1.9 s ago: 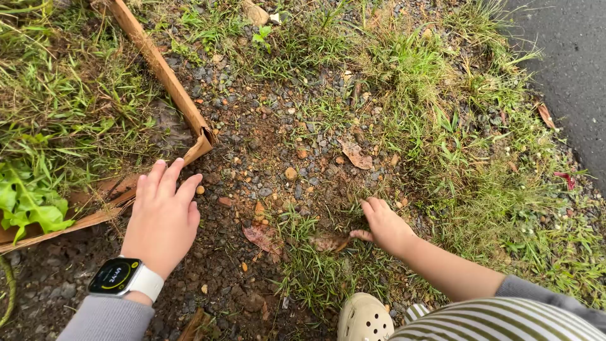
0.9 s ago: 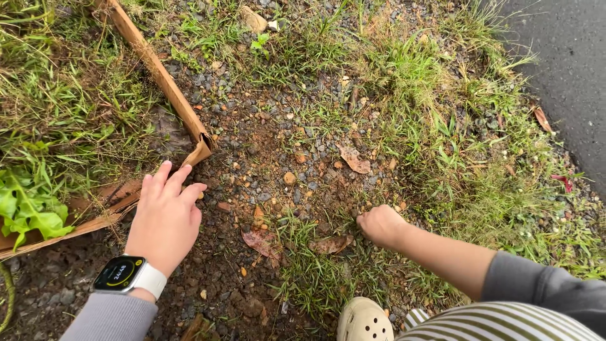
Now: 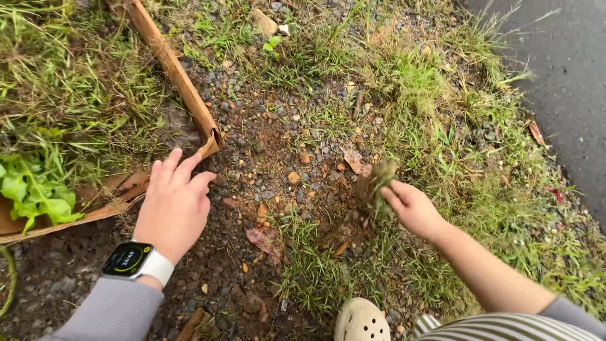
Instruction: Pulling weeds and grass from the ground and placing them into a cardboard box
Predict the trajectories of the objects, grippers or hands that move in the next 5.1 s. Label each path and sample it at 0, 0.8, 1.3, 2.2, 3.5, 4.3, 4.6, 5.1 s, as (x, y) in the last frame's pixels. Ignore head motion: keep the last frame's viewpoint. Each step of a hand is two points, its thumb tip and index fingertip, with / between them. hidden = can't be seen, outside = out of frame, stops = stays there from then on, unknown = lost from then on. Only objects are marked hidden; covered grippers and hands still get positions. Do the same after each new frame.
small grass tuft with muddy roots: (376, 188) (374, 192) (369, 220) outside hidden hidden hidden hidden
grass clump with brown root ball: (303, 242) (303, 242) (303, 242) (303, 242) (303, 242) (297, 264) stops
left hand: (202, 195)/(212, 177) (182, 202)/(192, 180) (176, 200)/(188, 176) (47, 162)/(53, 151) (95, 161)/(118, 150) (57, 194)/(82, 192) (48, 205)/(72, 203) (48, 206)/(66, 205)
right hand: (383, 195)/(383, 205) (376, 208)/(386, 212) (380, 224)/(382, 227) (183, 69)/(195, 5) (297, 312)/(292, 245) (320, 266)/(308, 248) (315, 256)/(299, 245) (306, 261)/(300, 259)

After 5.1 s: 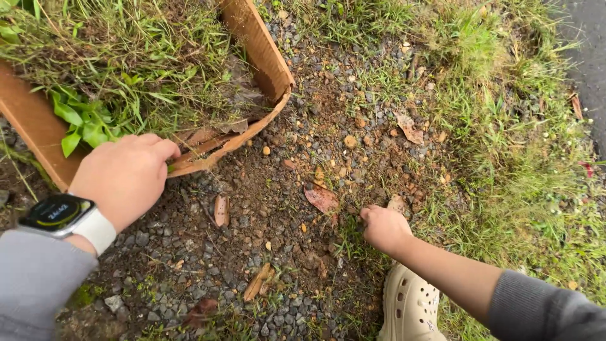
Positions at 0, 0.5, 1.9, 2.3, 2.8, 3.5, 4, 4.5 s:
left hand: (148, 159)/(160, 158) (161, 148)/(168, 145) (162, 178)/(198, 127) (161, 183)/(208, 138) (185, 209)/(210, 162) (184, 216)/(206, 184) (163, 212)/(195, 179) (172, 187)/(192, 161)
right hand: (370, 222)/(361, 221) (346, 175)/(349, 179) (354, 255)/(351, 258) (350, 250)/(332, 225) (359, 241)/(369, 207) (382, 223)/(374, 229) (380, 219)/(379, 231) (367, 226)/(375, 208)

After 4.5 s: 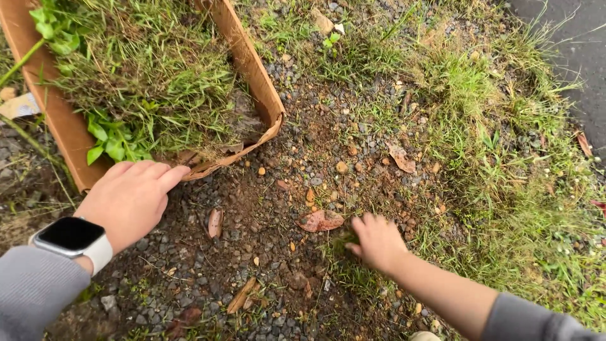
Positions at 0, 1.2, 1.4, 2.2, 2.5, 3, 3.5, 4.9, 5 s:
grass clump with brown root ball: (347, 241) (341, 240) (335, 241) (339, 237) (336, 242) (348, 241) (346, 238) (348, 174) (337, 166)
left hand: (162, 191)/(183, 170) (180, 191)/(195, 179) (179, 187)/(193, 178) (171, 196)/(182, 190) (205, 195)/(221, 181) (193, 202)/(214, 180) (189, 199)/(215, 177) (166, 193)/(216, 171) (169, 198)/(214, 180)
right hand: (348, 247)/(358, 229) (356, 241)/(346, 230) (314, 234)/(347, 222) (346, 233)/(352, 231) (341, 242)/(345, 242) (359, 243)/(352, 239) (349, 239)/(356, 249) (351, 181)/(364, 197) (348, 172)/(353, 186)

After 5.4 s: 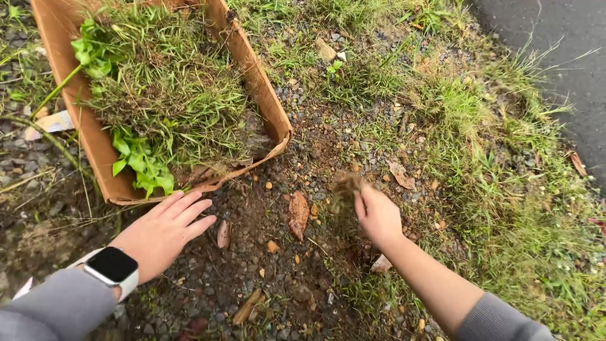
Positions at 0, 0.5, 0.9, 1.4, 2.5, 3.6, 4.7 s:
grass clump with brown root ball: (347, 189) (362, 192) (361, 218) (92, 47) (82, 72) stops
left hand: (173, 234)/(214, 218) (102, 238)/(144, 210) (114, 229)/(148, 197) (131, 258)/(160, 218) (126, 252)/(166, 222) (145, 253)/(178, 226) (147, 262)/(182, 239)
right hand: (358, 194)/(357, 191) (371, 199)/(370, 210) (377, 228)/(380, 230) (304, 141)/(320, 153) (370, 199)/(367, 207) (339, 250)/(334, 251) (330, 276)/(342, 277)

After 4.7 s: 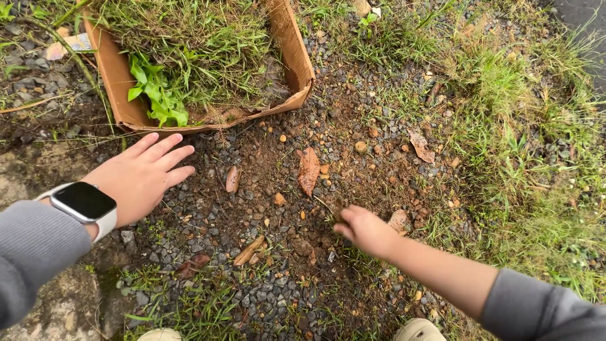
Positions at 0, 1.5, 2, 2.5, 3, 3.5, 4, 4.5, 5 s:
reddish-brown dead leaf: (309, 170) (309, 170) (293, 151) (160, 1) stops
small sprig of grass: (360, 258) (360, 258) (360, 258) (360, 258) (360, 258) (355, 258) (354, 252) (354, 244) (347, 205)
left hand: (157, 186)/(192, 170) (140, 186)/(160, 167) (131, 178)/(157, 160) (97, 166)/(142, 147) (156, 200)/(200, 189) (162, 184)/(209, 173) (167, 184)/(207, 174) (158, 182)/(200, 171) (146, 184)/(191, 176)
right hand: (334, 229)/(345, 233) (299, 152)/(310, 141) (295, 158)/(297, 151) (369, 190)/(347, 157) (359, 274)/(342, 247) (358, 269)/(353, 251) (353, 259)/(362, 264) (356, 247)/(367, 257) (352, 209)/(354, 214)

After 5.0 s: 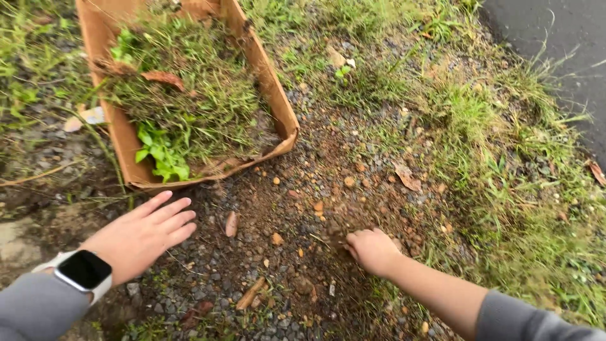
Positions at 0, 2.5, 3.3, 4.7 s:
left hand: (155, 239)/(196, 228) (443, 184)/(454, 177) (381, 174)/(372, 174) (308, 23)/(312, 23)
right hand: (348, 245)/(351, 251) (491, 137)/(490, 130) (483, 139)/(476, 138) (411, 119)/(394, 123)

